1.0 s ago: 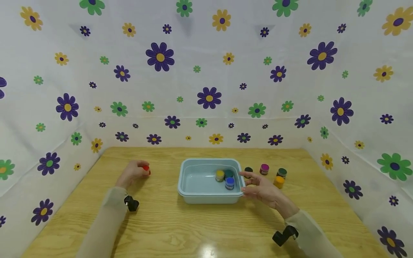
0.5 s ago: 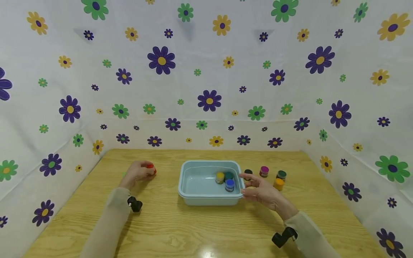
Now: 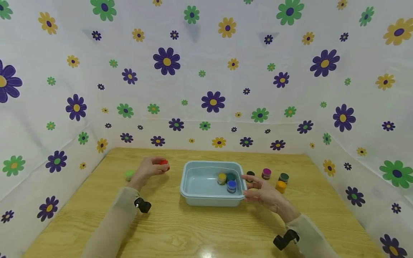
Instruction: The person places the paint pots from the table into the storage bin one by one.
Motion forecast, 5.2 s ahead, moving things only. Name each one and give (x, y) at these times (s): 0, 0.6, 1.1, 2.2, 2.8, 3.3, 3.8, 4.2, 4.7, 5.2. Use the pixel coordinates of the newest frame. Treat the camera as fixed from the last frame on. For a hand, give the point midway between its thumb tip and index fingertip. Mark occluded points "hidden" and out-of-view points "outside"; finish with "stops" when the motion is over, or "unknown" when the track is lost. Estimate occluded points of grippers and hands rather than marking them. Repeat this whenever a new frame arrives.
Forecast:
red paint pot: (164, 165) (175, 162) (184, 165) (202, 166) (213, 175) (216, 180) (216, 183) (218, 185) (220, 186) (222, 186)
left hand: (169, 161) (179, 159) (188, 161) (206, 165) (217, 173) (220, 179) (219, 182) stops

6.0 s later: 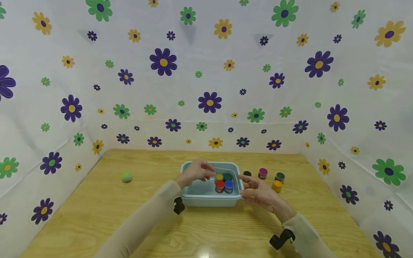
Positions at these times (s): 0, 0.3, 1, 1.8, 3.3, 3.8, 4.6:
lime green paint pot: (127, 177) (127, 177) (127, 177) hidden (127, 176) (128, 175) (145, 168)
left hand: (216, 172) (210, 168) (190, 165) (154, 164) (134, 173) (135, 172) (151, 165)

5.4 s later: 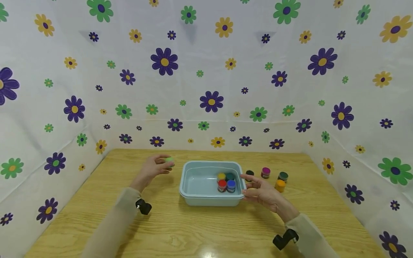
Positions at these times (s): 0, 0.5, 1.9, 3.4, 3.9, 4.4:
lime green paint pot: (170, 163) (177, 159) (202, 166) (212, 178) stops
left hand: (174, 159) (181, 155) (206, 164) (215, 176) stops

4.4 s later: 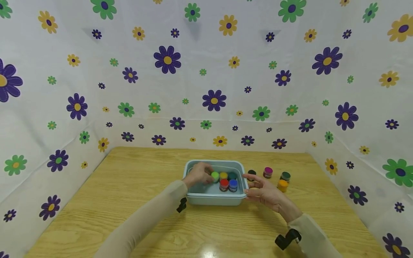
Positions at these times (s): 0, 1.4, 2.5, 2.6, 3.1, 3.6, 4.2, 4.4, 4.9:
emerald green paint pot: hidden hidden (264, 189) (264, 189) (264, 188) (263, 188) (260, 187) (258, 185) (254, 174)
left hand: (215, 174) (207, 157) (191, 169) (191, 170) (189, 172) stops
right hand: (245, 181) (247, 180) (263, 178) (263, 178) (263, 179) (260, 183) (258, 181) (256, 179) (252, 168)

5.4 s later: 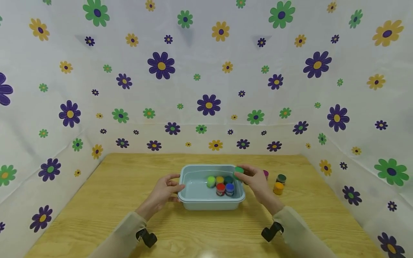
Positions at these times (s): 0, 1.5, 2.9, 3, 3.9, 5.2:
emerald green paint pot: (238, 173) (212, 182) (211, 189) stops
right hand: (236, 168) (211, 178) (210, 185) (210, 185) (217, 174) (246, 170)

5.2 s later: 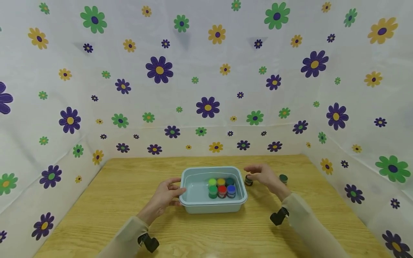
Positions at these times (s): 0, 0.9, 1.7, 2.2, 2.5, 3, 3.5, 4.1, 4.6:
black paint pot: (248, 180) (248, 180) (249, 177) (245, 168) (240, 166) (227, 171) (218, 172) (208, 177) (205, 184)
right hand: (246, 171) (244, 179) (246, 176) (242, 166) (237, 164) (223, 169) (215, 170) (206, 175) (203, 182)

